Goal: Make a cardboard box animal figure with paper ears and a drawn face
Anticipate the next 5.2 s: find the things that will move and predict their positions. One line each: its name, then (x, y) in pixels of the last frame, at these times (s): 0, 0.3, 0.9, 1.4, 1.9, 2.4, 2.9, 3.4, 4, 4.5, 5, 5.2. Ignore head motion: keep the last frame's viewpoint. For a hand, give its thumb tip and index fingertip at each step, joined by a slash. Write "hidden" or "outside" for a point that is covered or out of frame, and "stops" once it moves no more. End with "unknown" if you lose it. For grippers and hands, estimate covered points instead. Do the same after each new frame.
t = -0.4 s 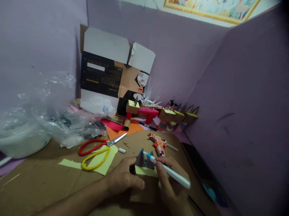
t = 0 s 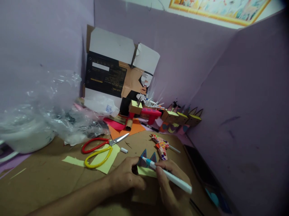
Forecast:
white marker with blue band: (167, 175) (165, 176) (170, 174) (172, 167) (171, 170) (171, 171) (178, 169) (172, 168) (170, 169) (173, 167) (169, 169) (168, 170)
left hand: (145, 190)/(152, 174) (145, 189)/(153, 173) (146, 190)/(153, 173) (147, 189)/(156, 171) stops
right hand: (159, 168)/(155, 169) (156, 170)/(152, 174) (161, 166)/(157, 170) (163, 162)/(159, 160) (163, 162)/(160, 166) (163, 164)/(160, 172) (169, 161)/(166, 168) (164, 161)/(160, 165) (162, 163)/(159, 170) (165, 161)/(161, 160) (161, 164)/(157, 163) (159, 165)/(156, 165)

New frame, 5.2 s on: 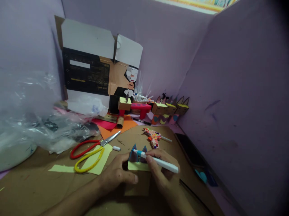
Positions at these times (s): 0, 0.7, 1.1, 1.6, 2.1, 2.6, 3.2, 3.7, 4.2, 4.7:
white marker with blue band: (157, 161) (153, 164) (160, 159) (157, 161) (158, 160) (155, 163) (156, 164) (151, 167) (153, 165) (179, 151)
right hand: (148, 157)/(145, 159) (146, 160)/(143, 165) (152, 155)/(149, 155) (150, 157)/(146, 159) (150, 155)/(146, 157) (147, 159)/(144, 162) (147, 161)/(144, 165) (143, 163)/(141, 169) (146, 160)/(143, 165) (173, 143)/(170, 149)

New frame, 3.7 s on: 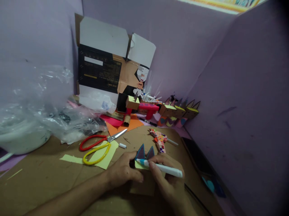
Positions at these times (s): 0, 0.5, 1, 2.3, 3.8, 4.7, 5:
white marker with blue band: (159, 167) (161, 166) (189, 155) (172, 164) (173, 165) (190, 154) (186, 155)
left hand: (142, 183)/(153, 164) (143, 183)/(151, 165) (144, 177)/(150, 163) (146, 180)/(152, 163) (146, 180)/(153, 163) (145, 180)/(151, 166) (145, 177)/(150, 163)
right hand: (151, 163)/(148, 168) (154, 160)/(151, 165) (183, 147)/(179, 152) (164, 157)/(161, 163) (165, 158)/(163, 165) (185, 148)/(178, 149) (183, 148)/(175, 149)

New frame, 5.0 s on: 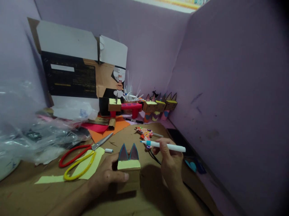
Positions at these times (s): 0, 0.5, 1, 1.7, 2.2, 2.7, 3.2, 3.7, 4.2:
cardboard box animal head with pointed ears: (129, 172) (129, 172) (130, 171) (129, 138) (130, 140) (130, 141) (129, 148) (118, 136) (95, 123)
white marker with blue band: (163, 146) (156, 150) (158, 151) (168, 142) (177, 145) (168, 141) (166, 140) (166, 143) (112, 196)
left hand: (128, 178)/(134, 162) (128, 178)/(135, 162) (128, 179)/(135, 163) (129, 145)/(127, 123) (115, 137)/(112, 129) (130, 148)/(128, 129) (128, 146)/(128, 140) (117, 137)/(116, 134) (91, 123)/(91, 123)
right hand: (159, 140)/(154, 143) (149, 147)/(146, 149) (152, 147)/(148, 150) (163, 135)/(161, 135) (171, 140)/(171, 136) (159, 146)/(164, 133) (161, 136)/(160, 134) (160, 144)/(158, 137) outside/(105, 198)

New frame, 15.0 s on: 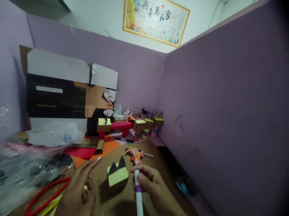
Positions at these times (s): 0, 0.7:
white marker with purple band: (139, 194) outside
left hand: (98, 183)/(99, 168) (114, 205)/(110, 207)
right hand: (136, 172)/(132, 171) (126, 207)/outside

